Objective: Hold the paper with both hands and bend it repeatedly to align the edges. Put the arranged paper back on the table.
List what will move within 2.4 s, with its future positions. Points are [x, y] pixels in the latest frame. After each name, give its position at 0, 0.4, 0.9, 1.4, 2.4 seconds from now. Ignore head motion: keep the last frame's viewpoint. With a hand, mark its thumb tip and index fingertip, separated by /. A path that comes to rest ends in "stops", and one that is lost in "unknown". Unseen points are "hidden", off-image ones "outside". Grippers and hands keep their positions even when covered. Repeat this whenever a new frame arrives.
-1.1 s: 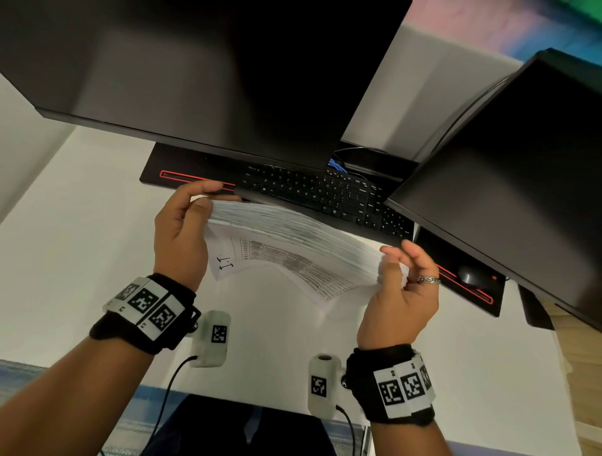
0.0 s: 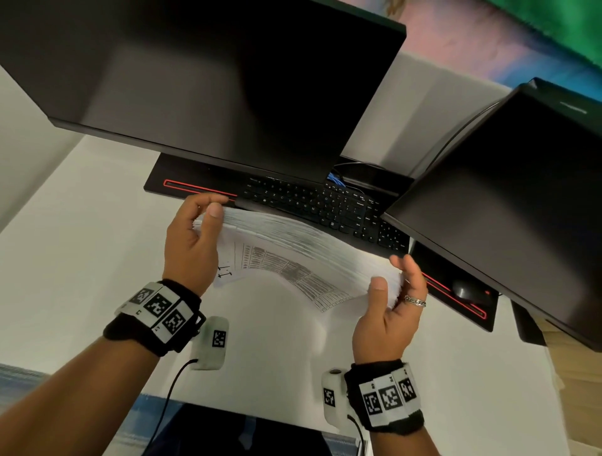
stack of printed paper sheets: [299, 260] [299, 261] [302, 263] [304, 268] [329, 306]
left hand: [213, 202]/[226, 201] [215, 208]/[227, 206] [220, 212]/[231, 205] [256, 257]/[250, 238] [265, 286]/[266, 278]
right hand: [380, 281]/[403, 258] [384, 283]/[399, 262] [385, 288]/[415, 265] [343, 293]/[363, 276] [384, 314]/[388, 314]

